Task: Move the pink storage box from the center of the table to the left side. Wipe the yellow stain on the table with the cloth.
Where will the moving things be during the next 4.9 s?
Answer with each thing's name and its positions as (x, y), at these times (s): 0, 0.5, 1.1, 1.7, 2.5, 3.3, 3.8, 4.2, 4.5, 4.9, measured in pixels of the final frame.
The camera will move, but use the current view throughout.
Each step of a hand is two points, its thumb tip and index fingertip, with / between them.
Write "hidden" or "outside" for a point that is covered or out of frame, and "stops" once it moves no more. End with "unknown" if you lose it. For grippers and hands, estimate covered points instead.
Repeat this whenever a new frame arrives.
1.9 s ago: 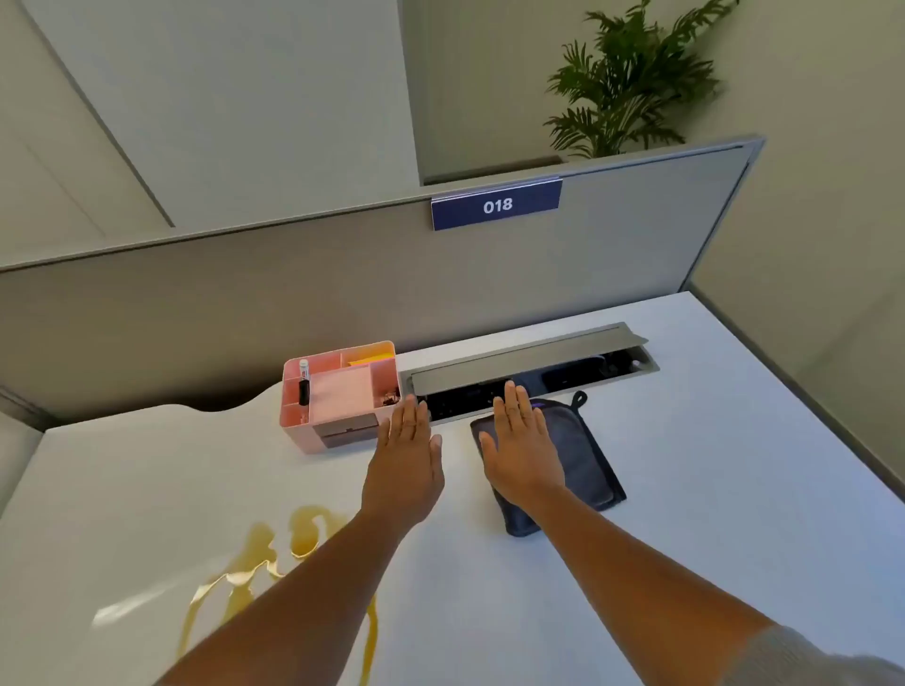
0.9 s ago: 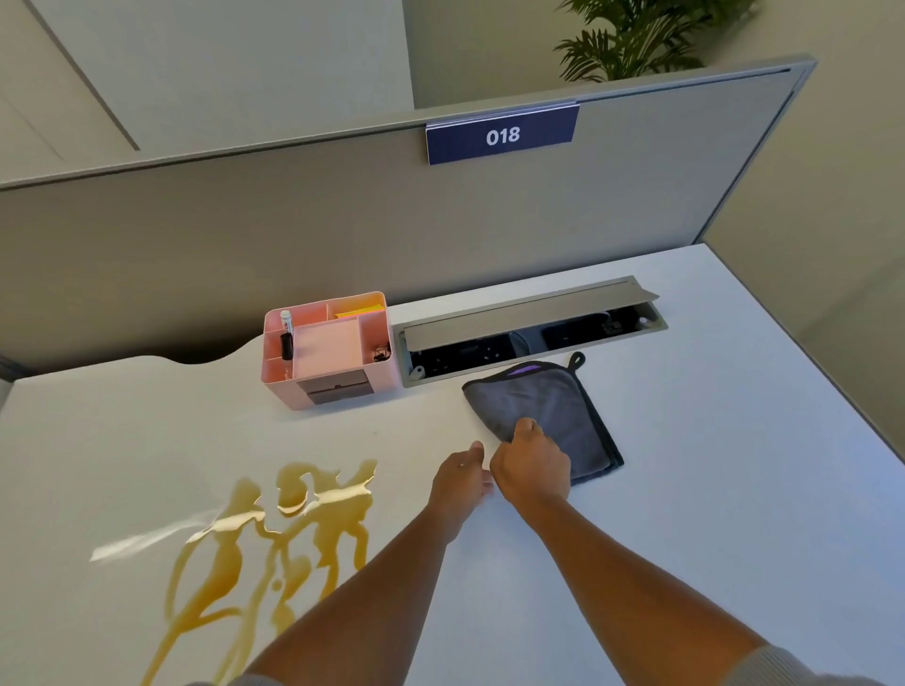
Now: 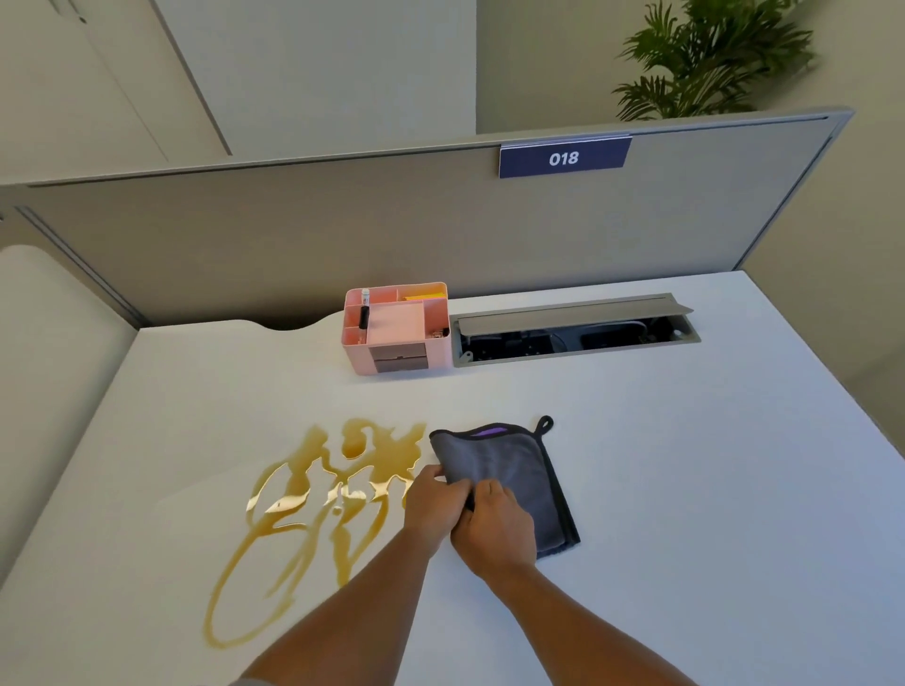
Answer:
pink storage box: (397, 328) (397, 328) (397, 328) (398, 325) (314, 334) (127, 415) (125, 425) stops
dark grey cloth: (506, 487) (489, 497) (455, 486) stops
left hand: (465, 482)/(453, 468) (438, 493)/(420, 475) (362, 384)/(355, 388) (347, 345)/(347, 349) (244, 347)/(249, 355) (35, 446)/(31, 442) (26, 468)/(36, 466) (165, 483)/(175, 483) (213, 487)/(221, 475) (215, 506)/(227, 479)
right hand: (463, 497)/(468, 494) (433, 512)/(449, 511) (436, 397)/(448, 392) (442, 329)/(439, 342) (359, 340)/(362, 349) (174, 410)/(188, 417) (170, 425)/(183, 432) (272, 415)/(284, 428) (405, 449)/(413, 440) (451, 474)/(454, 454)

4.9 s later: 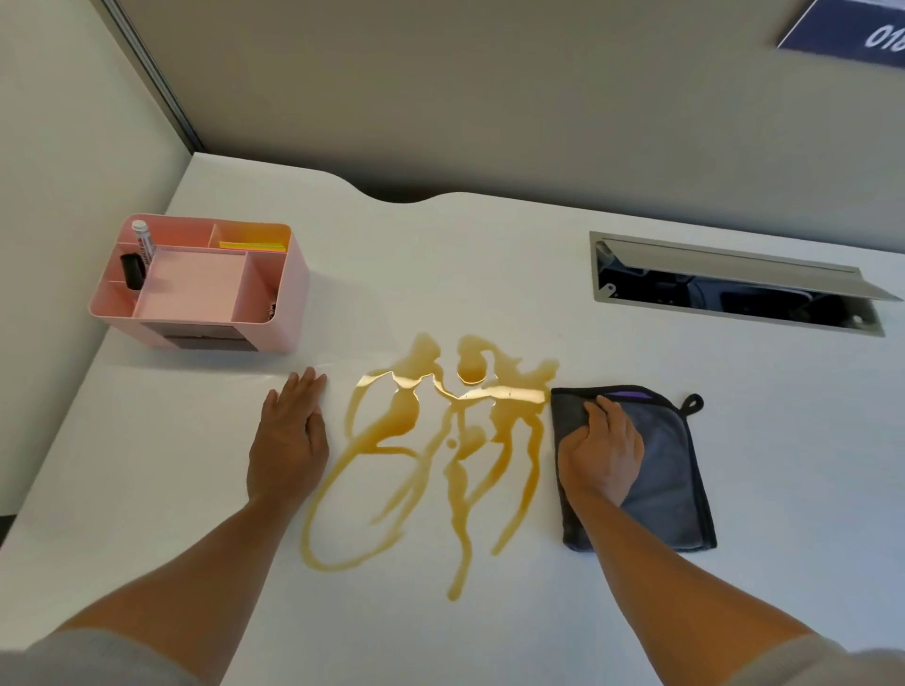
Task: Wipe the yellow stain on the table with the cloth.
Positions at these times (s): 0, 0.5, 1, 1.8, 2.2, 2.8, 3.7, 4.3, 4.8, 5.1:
dark grey cloth: (632, 470) (629, 469) (608, 478) (435, 420) (378, 442) (348, 522) (393, 419) (414, 514) (516, 471) (527, 399)
left hand: (309, 409)/(322, 378) (309, 411)/(320, 376) (314, 410)/(321, 369) (273, 438)/(281, 398) (238, 476)/(243, 432) (241, 517)/(236, 470) (241, 541)/(235, 486) (269, 487)/(260, 439) (358, 401)/(355, 362) (364, 362)/(362, 328)
right hand: (591, 432)/(592, 408) (592, 439)/(592, 406) (570, 449)/(590, 420) (393, 395)/(405, 358) (331, 425)/(337, 383) (312, 501)/(318, 449) (358, 392)/(366, 354) (370, 494)/(374, 453) (478, 444)/(485, 411) (489, 376)/(498, 349)

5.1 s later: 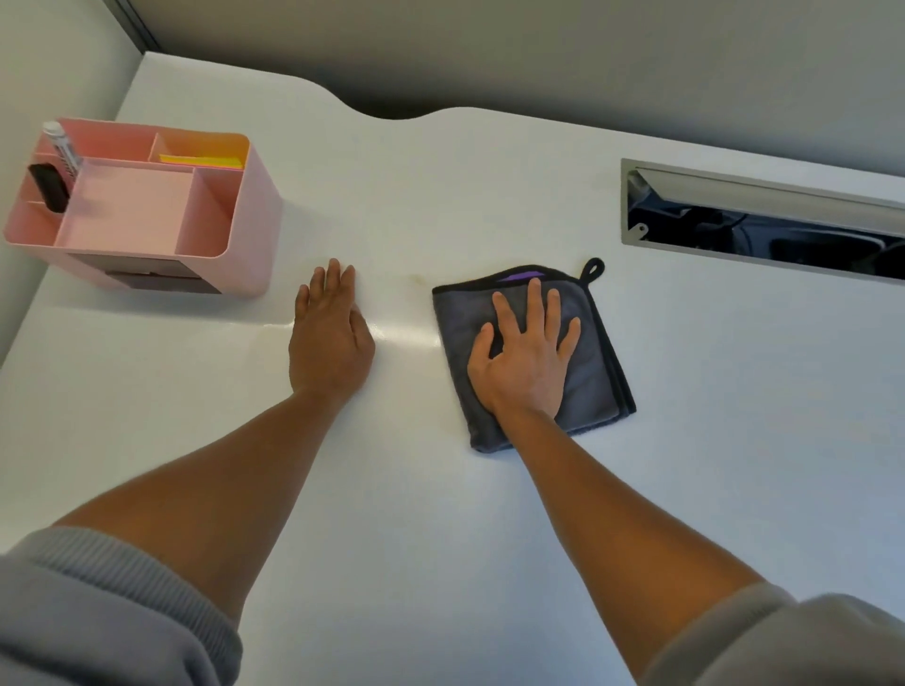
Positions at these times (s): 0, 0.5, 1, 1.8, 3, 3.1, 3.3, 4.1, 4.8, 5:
dark grey cloth: (533, 356) (492, 256) (432, 201) (472, 167) (422, 235) (447, 246) (525, 268) (380, 350) (348, 400) (410, 392)
left hand: (344, 309)/(342, 268) (351, 305)/(344, 264) (353, 301)/(341, 263) (348, 301)/(343, 263) (347, 302)/(337, 260) (343, 305)/(337, 262) (342, 307)/(337, 264) (266, 364)/(260, 324) (220, 423)/(203, 376) (221, 427)/(206, 378)
right hand: (491, 329)/(503, 298) (444, 225)/(464, 199) (382, 175)/(406, 139) (426, 150)/(440, 122) (368, 228)/(385, 197) (399, 234)/(417, 204) (488, 248)/(517, 226) (318, 349)/(338, 304) (299, 396)/(318, 349) (367, 380)/(391, 340)

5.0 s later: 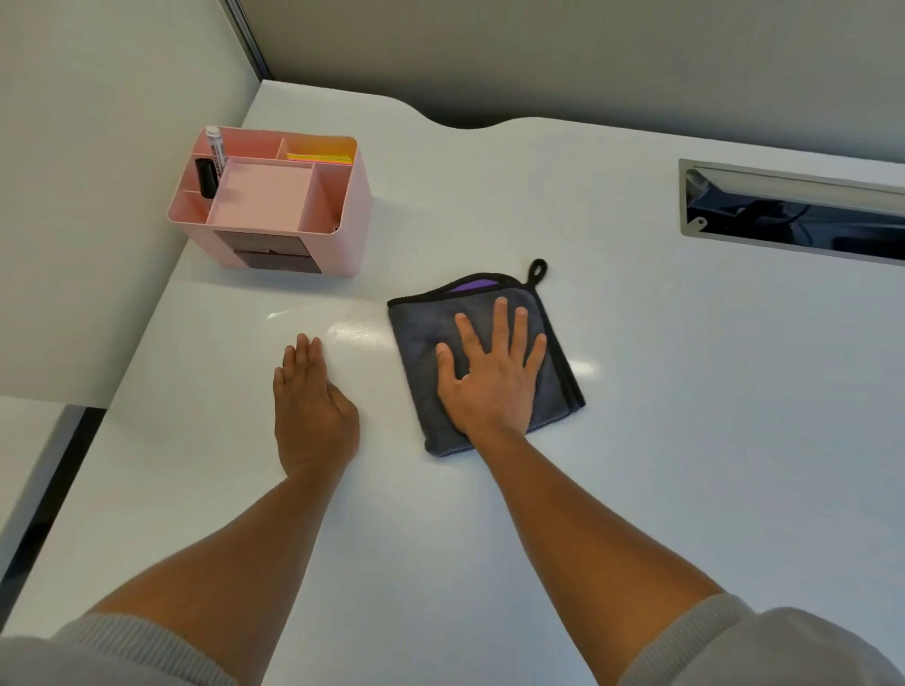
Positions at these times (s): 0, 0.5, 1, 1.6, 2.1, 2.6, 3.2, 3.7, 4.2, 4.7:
dark grey cloth: (484, 362) (555, 361) (446, 331) (436, 311) (376, 378) (343, 372) (572, 367) (570, 398) (467, 482) (580, 437)
left hand: (319, 385)/(308, 343) (320, 389)/(311, 346) (323, 385)/(309, 344) (323, 382)/(308, 343) (244, 412)/(235, 375) (227, 419)/(220, 379) (285, 411)/(268, 378) (292, 414)/(268, 381) (293, 417)/(269, 386) (431, 369)/(419, 337)
right hand: (447, 348)/(467, 316) (518, 332)/(554, 310) (393, 308)/(421, 279) (385, 294)/(412, 266) (320, 363)/(355, 326) (292, 364)/(324, 327) (534, 350)/(562, 321) (515, 386)/(545, 351) (417, 485)/(435, 437) (542, 419)/(561, 382)

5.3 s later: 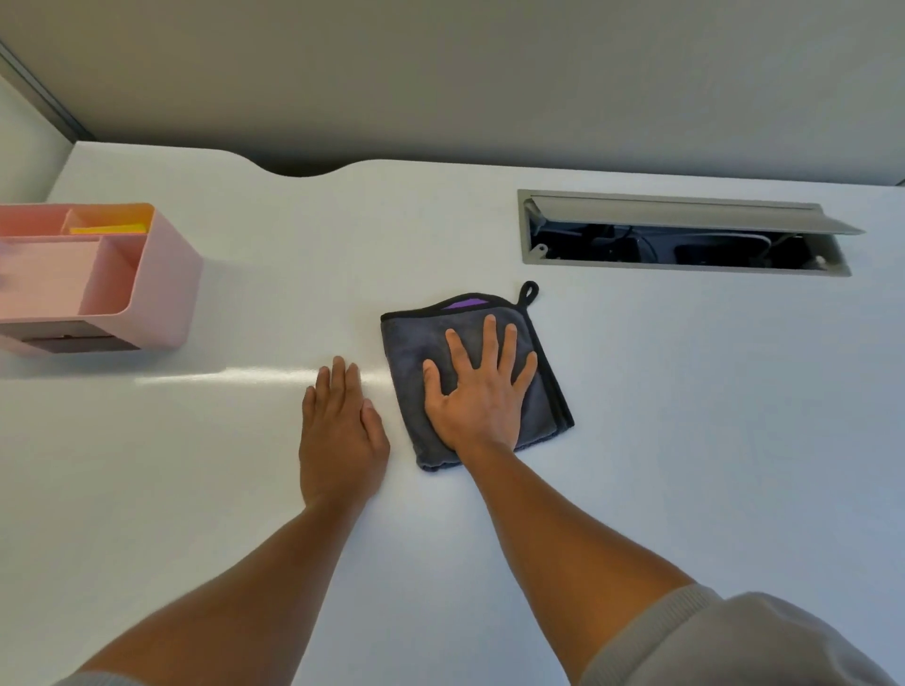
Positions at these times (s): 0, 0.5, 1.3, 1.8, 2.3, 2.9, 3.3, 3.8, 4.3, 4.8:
dark grey cloth: (475, 380) (473, 275) (392, 259) (365, 327) (265, 476) (241, 506) (351, 457) (456, 373) (487, 304) (494, 341)
left hand: (358, 404)/(344, 367) (361, 404)/(346, 368) (362, 403)/(346, 364) (330, 395)/(303, 358) (205, 455)/(191, 405) (288, 472)/(258, 430) (407, 430)/(374, 386) (512, 354)/(483, 313) (541, 289)/(509, 253) (553, 340)/(530, 294)
right hand: (434, 363)/(456, 331) (434, 261)/(455, 238) (337, 267)/(351, 229) (310, 349)/(318, 301) (211, 529)/(208, 434) (460, 384)/(466, 367) (547, 375)/(558, 355) (575, 374)/(597, 348) (572, 372)/(593, 347) (581, 377)/(606, 344)

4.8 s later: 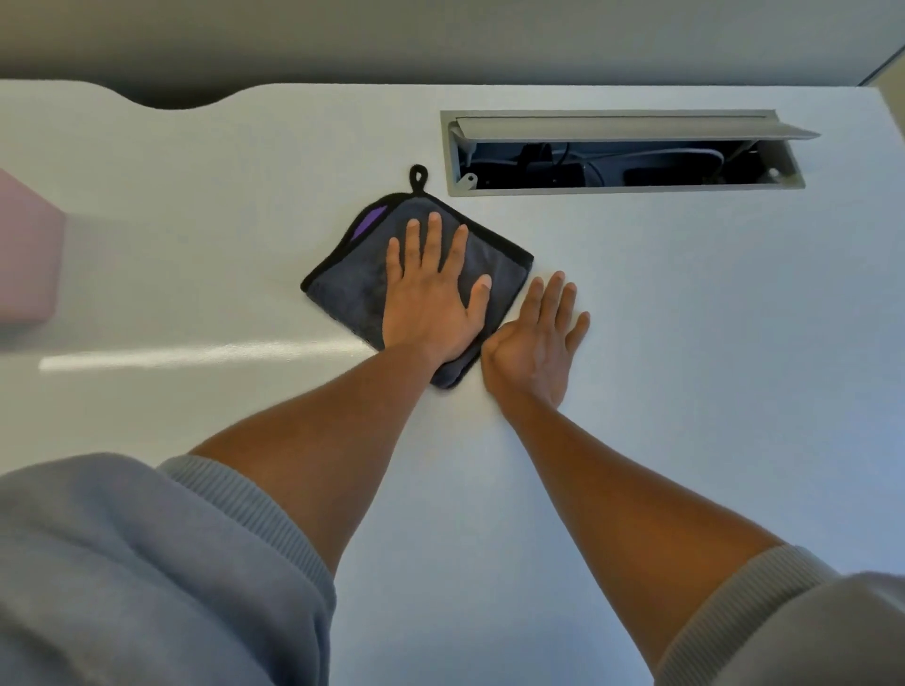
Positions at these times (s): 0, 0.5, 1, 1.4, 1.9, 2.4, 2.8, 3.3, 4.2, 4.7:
dark grey cloth: (419, 286) (365, 366) (269, 425) (173, 481) (70, 515) (81, 518) (84, 520) outside outside (143, 454)
left hand: (482, 279)/(455, 228) (422, 351)/(389, 300) (322, 393)/(277, 347) (229, 434)/(172, 395) (123, 458)/(56, 432) (130, 455)/(71, 429) outside outside outside outside
right hand: (517, 318)/(544, 280) (504, 304)/(534, 285) (493, 317)/(527, 283) (455, 332)/(468, 299) (431, 352)/(436, 317) (338, 370)/(341, 341) (30, 554)/(16, 491) outside outside (93, 477)/(98, 421)

